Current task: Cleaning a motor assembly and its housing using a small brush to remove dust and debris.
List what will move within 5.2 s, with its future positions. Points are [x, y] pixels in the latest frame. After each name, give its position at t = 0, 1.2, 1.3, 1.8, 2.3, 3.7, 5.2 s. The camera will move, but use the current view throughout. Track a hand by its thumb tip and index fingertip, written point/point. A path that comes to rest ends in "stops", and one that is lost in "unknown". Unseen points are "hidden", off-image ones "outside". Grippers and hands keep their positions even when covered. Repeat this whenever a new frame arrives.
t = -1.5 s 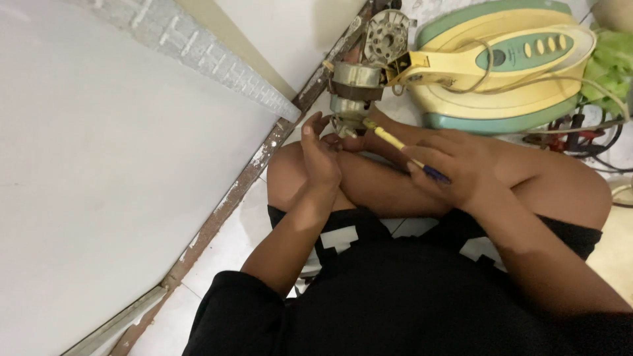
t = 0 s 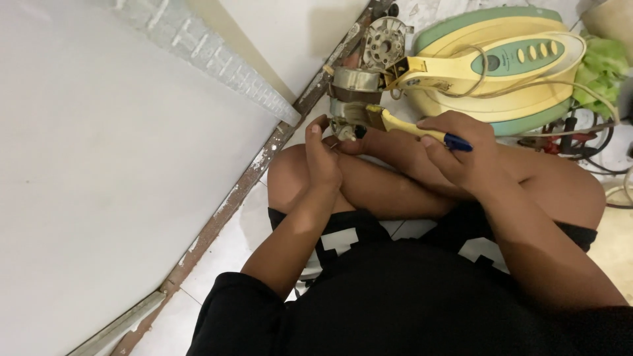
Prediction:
yellow paintbrush with blue tip: [401, 125] [399, 131] [407, 127] [416, 116] [414, 111] [428, 128] [406, 144]
left hand: [315, 123]/[325, 111] [321, 124]/[327, 113] [321, 123]/[327, 112] [324, 121]/[327, 111] [324, 122]/[327, 112] [326, 119]/[327, 110] [343, 115]/[315, 102]
right hand: [423, 138]/[419, 123] [417, 146]/[412, 131] [428, 139]/[422, 126] [428, 128]/[424, 118] [436, 111]/[424, 106] [470, 116]/[453, 117] [418, 135]/[415, 138]

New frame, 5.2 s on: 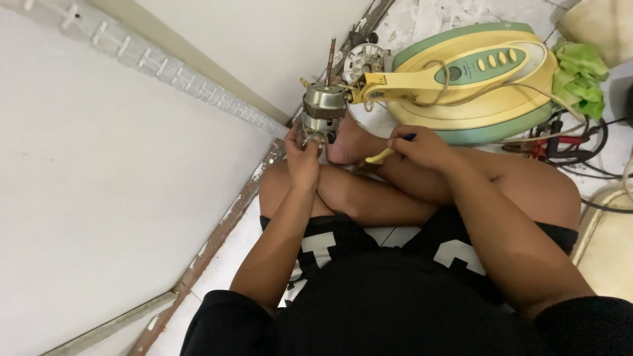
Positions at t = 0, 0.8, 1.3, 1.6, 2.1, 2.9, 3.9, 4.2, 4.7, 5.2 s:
metal fan motor assembly: [323, 109] [324, 101] [327, 97] [328, 95] [327, 86] [329, 83] [328, 88] [331, 82] stops
left hand: [317, 134]/[295, 126] [315, 123]/[286, 114] [369, 89]/[349, 63] [368, 119]/[356, 111] [352, 150]/[339, 153] [336, 138]/[329, 119] [319, 122]/[303, 106] [359, 118]/[355, 85] [347, 110]/[350, 91] [338, 116]/[340, 88]

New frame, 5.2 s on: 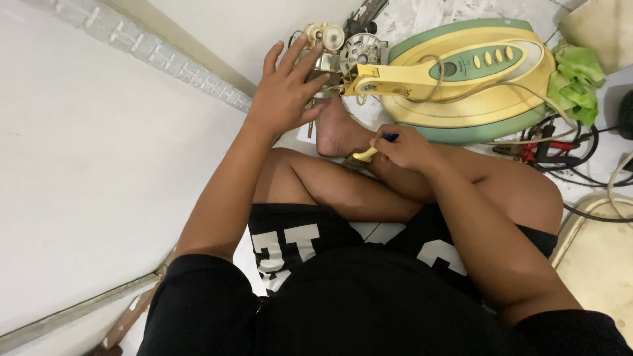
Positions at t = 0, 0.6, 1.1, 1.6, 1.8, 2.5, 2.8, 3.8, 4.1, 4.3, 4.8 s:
yellow paintbrush with blue tip: [370, 152] [370, 153] [372, 151] [395, 127] [403, 116] [353, 81] [352, 88] [358, 89] [390, 95] [373, 73] [366, 78]
left hand: [323, 103]/[326, 74] [321, 112]/[294, 84] [312, 115]/[291, 94] [304, 112]/[303, 105] [303, 113]/[293, 101] [307, 111]/[303, 93] [310, 112]/[309, 97] [311, 112]/[310, 92] [310, 109]/[309, 90] [310, 109]/[310, 91] [314, 109]/[317, 92]
right hand: [376, 143]/[376, 150] [376, 145]/[378, 145] [379, 142]/[381, 142] [421, 117]/[413, 118] [437, 113]/[431, 110] [382, 92]/[381, 80] [382, 101]/[374, 88] [395, 99]/[387, 88] [423, 104]/[418, 93] [408, 92]/[400, 77] [394, 86]/[390, 75]

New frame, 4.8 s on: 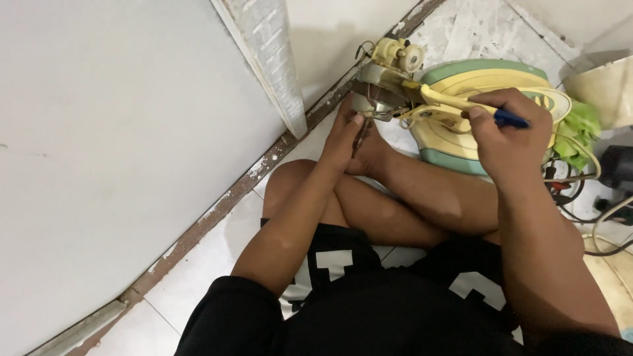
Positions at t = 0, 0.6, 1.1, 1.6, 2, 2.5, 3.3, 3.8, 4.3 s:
yellow paintbrush with blue tip: [447, 100] [479, 89] [444, 99] [441, 116] [430, 133] [443, 144] [425, 142] [414, 151] [422, 146]
left hand: [358, 119]/[357, 100] [358, 117]/[356, 100] [360, 117]/[355, 98] [356, 116]/[366, 114] [357, 115]/[364, 112] [360, 120]/[366, 113] [357, 119]/[364, 113] [360, 112]/[359, 111] [366, 108]/[358, 110]
right hand: [478, 113]/[476, 102] [518, 92]/[513, 86] [472, 106]/[466, 97] [488, 139]/[483, 123] [460, 156]/[458, 142] [470, 166]/[470, 150] [452, 156]/[451, 144] [438, 163]/[433, 152] [448, 154]/[441, 145]

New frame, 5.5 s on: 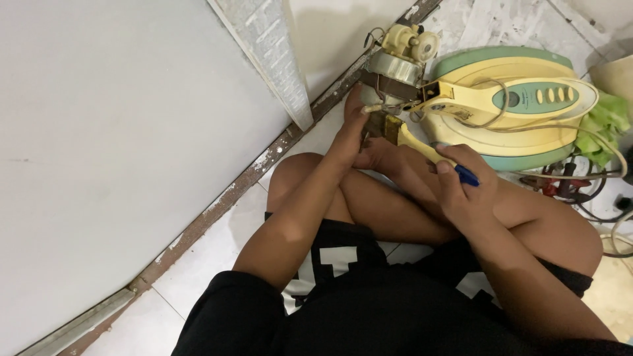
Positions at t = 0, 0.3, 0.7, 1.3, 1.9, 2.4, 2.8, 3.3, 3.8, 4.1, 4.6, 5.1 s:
yellow paintbrush with blue tip: [419, 146] [418, 146] [429, 152] [450, 139] [443, 141] [442, 149] [464, 128] [378, 112] [376, 113] [377, 118] [363, 134] [356, 133]
left hand: [367, 96]/[368, 96] [370, 102]/[366, 105] [377, 105]/[365, 105] [387, 113]/[372, 108] [394, 113]/[372, 107] [398, 115]/[375, 109] [382, 116]/[380, 114] [382, 115]/[373, 108] [392, 126]/[388, 123] [379, 121]/[385, 130] [370, 119]/[376, 115] [356, 118]/[357, 102]
right hand: [440, 158]/[434, 149] [441, 160]/[435, 150] [453, 167]/[450, 155] [475, 134]/[472, 130] [450, 138]/[448, 135] [445, 147]/[444, 140] [480, 137]/[482, 123] [399, 141]/[405, 113] [399, 152]/[403, 117] [404, 156]/[406, 126] [377, 144]/[376, 127] [366, 147]/[364, 131]

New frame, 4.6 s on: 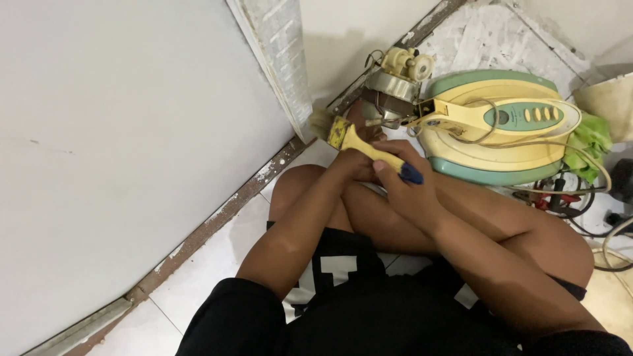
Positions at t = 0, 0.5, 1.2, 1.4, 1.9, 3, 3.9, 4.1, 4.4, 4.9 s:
yellow paintbrush with blue tip: [364, 147] [358, 146] [354, 151] [345, 161] [333, 182] [461, 153] [424, 167] [421, 167] stops
left hand: [370, 134]/[375, 131] [356, 133]/[357, 118] [377, 137]/[360, 107] [376, 146]/[383, 136] [389, 138]/[381, 132] [380, 134]/[383, 126] [402, 128]/[376, 125] stops
right hand: [378, 157]/[377, 141] [367, 159]/[365, 145] [365, 166]/[362, 151] [353, 172]/[352, 157] [347, 192]/[340, 174] [475, 186]/[484, 148] [435, 180]/[436, 168] stops

